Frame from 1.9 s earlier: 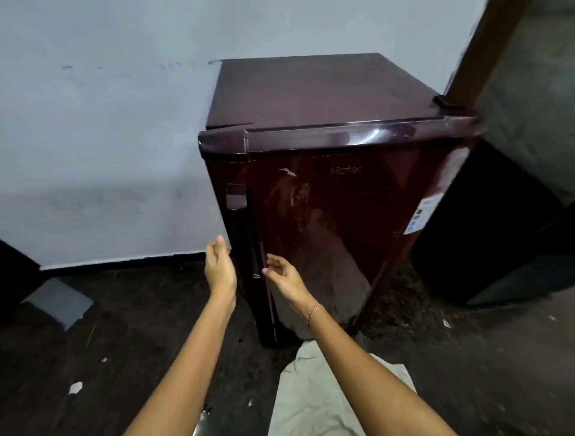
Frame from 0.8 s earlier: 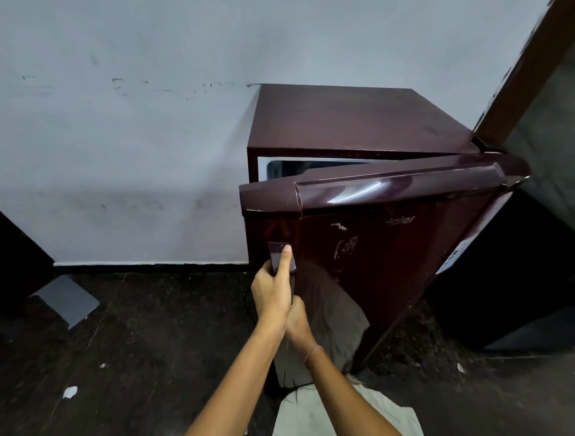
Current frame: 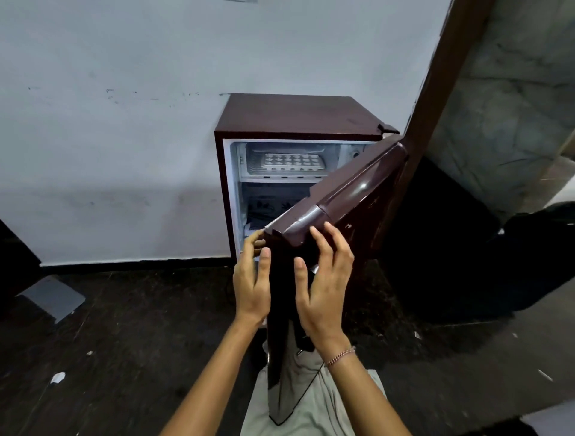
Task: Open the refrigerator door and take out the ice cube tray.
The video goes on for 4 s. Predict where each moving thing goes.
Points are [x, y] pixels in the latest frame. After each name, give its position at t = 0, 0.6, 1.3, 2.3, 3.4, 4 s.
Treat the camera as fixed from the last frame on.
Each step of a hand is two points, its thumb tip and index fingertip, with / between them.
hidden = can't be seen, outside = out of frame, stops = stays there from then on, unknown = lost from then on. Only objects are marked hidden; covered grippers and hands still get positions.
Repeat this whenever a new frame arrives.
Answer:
maroon refrigerator door: [334, 252] [395, 317] [426, 310] [431, 284] stops
left hand: [266, 246]/[268, 230] [439, 269]/[443, 249] [555, 288]/[565, 250] [338, 203]/[330, 183] [274, 160]/[263, 157] [268, 158]/[265, 163]
right hand: [301, 255]/[314, 227] [464, 279]/[480, 249] outside [365, 214]/[365, 201] [318, 161]/[324, 158] [320, 158]/[320, 160]

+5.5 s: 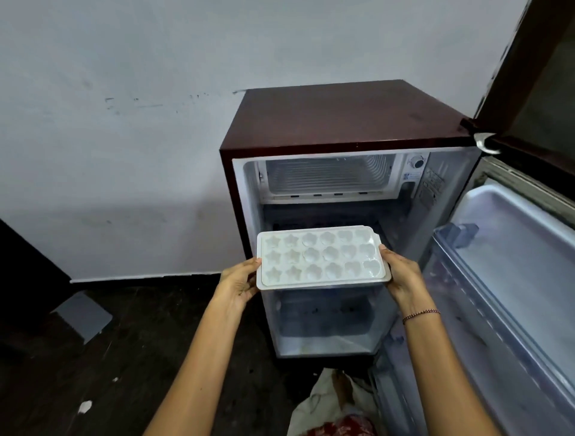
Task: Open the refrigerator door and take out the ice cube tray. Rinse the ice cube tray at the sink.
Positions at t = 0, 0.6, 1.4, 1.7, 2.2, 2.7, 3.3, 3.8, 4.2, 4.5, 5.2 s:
white ice cube tray: [321, 257] [333, 376] outside hidden hidden hidden hidden hidden hidden hidden hidden
left hand: [263, 263]/[261, 261] [262, 350]/[263, 345] outside outside outside unknown
right hand: [374, 248]/[371, 251] [407, 366]/[401, 366] outside unknown

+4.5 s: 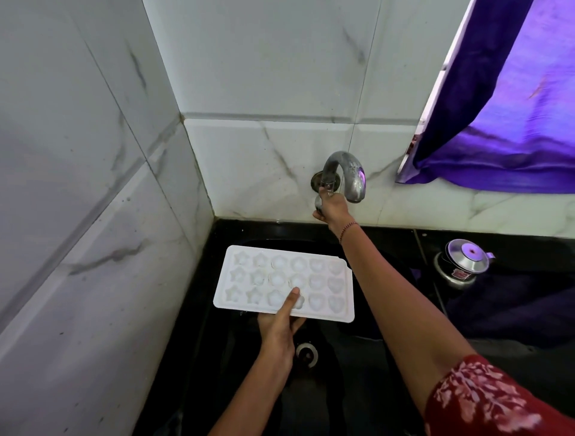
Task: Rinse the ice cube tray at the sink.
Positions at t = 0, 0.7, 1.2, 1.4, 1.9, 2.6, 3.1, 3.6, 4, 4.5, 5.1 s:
white ice cube tray: [285, 283] [284, 297] [292, 283] [290, 282] [288, 269] [293, 255] [282, 253] [284, 254] [287, 256] [287, 251] [304, 274]
left hand: [299, 291]/[283, 282] [300, 304]/[283, 298] [308, 290]/[293, 286] [305, 289]/[291, 284] [303, 275]/[288, 271] [300, 261]/[295, 261] [290, 259]/[281, 255] [295, 259]/[285, 257] [296, 262]/[282, 258] [301, 264]/[279, 257] [315, 285]/[286, 276]
right hand: [319, 186]/[317, 195] [353, 268]/[349, 273] [357, 281]/[339, 265] [353, 278]/[335, 264] [350, 269]/[336, 253] [335, 282]/[342, 247] [325, 283]/[332, 243] [334, 273]/[339, 253] [335, 278]/[339, 264] [327, 293]/[330, 274] [341, 290]/[343, 271]

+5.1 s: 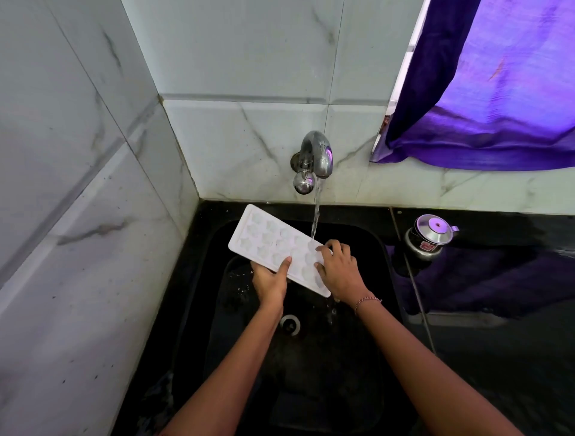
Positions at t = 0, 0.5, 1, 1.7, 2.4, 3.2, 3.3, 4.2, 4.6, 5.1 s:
white ice cube tray: [281, 249] [286, 252] [278, 243] [284, 233] [281, 231] [278, 223] [278, 223] [283, 240] [291, 256] [293, 253]
left hand: [290, 258]/[265, 251] [287, 255]/[275, 250] [278, 244]/[267, 241] [291, 247]/[281, 243] [287, 245]/[275, 240] [284, 235]/[273, 234] [283, 235]/[271, 232] [283, 256]/[274, 249] [283, 253]/[271, 250] [292, 273]/[280, 258]
right hand: [315, 262]/[318, 246] [312, 253]/[321, 242] [302, 287]/[310, 231] [321, 264]/[316, 231] [307, 244]/[308, 225] [301, 241]/[311, 230] [293, 244]/[306, 229] [298, 276]/[306, 253] [310, 255]/[313, 252] [317, 249]/[314, 249]

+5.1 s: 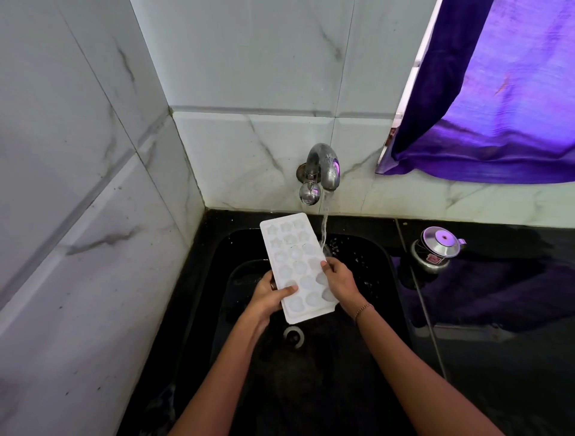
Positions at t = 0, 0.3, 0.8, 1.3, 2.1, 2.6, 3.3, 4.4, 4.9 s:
white ice cube tray: [298, 266] [296, 263] [309, 258] [317, 251] [316, 256] [335, 261] [302, 261] [299, 275] [308, 274]
left hand: [297, 286]/[285, 270] [298, 282]/[281, 263] [301, 275]/[289, 254] [309, 267]/[299, 246] [306, 271]/[299, 252] [322, 277]/[317, 256] [288, 281]/[283, 253] [291, 293]/[276, 276] [298, 291]/[284, 275]
right hand: [322, 262]/[319, 262] [320, 264]/[323, 254] [317, 267]/[323, 257] [315, 262]/[320, 250] [312, 262]/[318, 254] [315, 261]/[320, 257] [308, 276]/[303, 265] [322, 270]/[310, 258] [334, 262]/[318, 253]

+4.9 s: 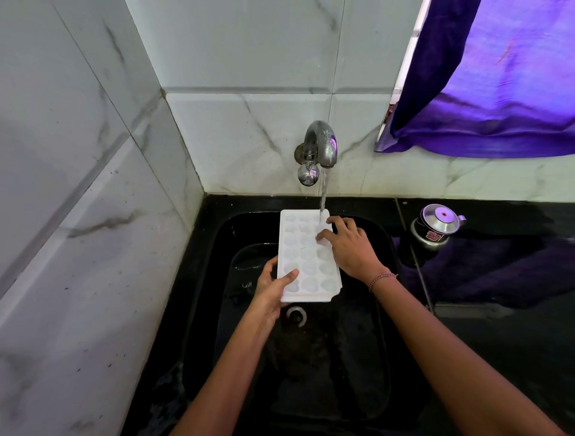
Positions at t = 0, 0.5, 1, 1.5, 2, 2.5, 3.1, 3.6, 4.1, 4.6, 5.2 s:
white ice cube tray: [309, 254] [317, 249] [315, 252] [330, 253] [322, 257] [313, 257] [292, 252] [304, 270] [309, 274] [315, 272] [319, 276]
left hand: [300, 271]/[285, 256] [308, 265]/[296, 248] [306, 268]/[294, 251] [317, 270]/[310, 251] [310, 274]/[301, 254] [298, 279]/[293, 256] [283, 277]/[271, 270] [295, 289]/[281, 283] [299, 295]/[286, 289] [305, 291]/[292, 285] [308, 294]/[295, 287]
right hand: [334, 242]/[318, 234] [330, 243]/[317, 232] [329, 245]/[315, 235] [327, 243]/[316, 231] [324, 238]/[307, 234] [323, 243]/[311, 242] [319, 243]/[323, 248] [329, 243]/[317, 236] [332, 246]/[316, 240] [329, 249]/[312, 236] [327, 249]/[315, 241]

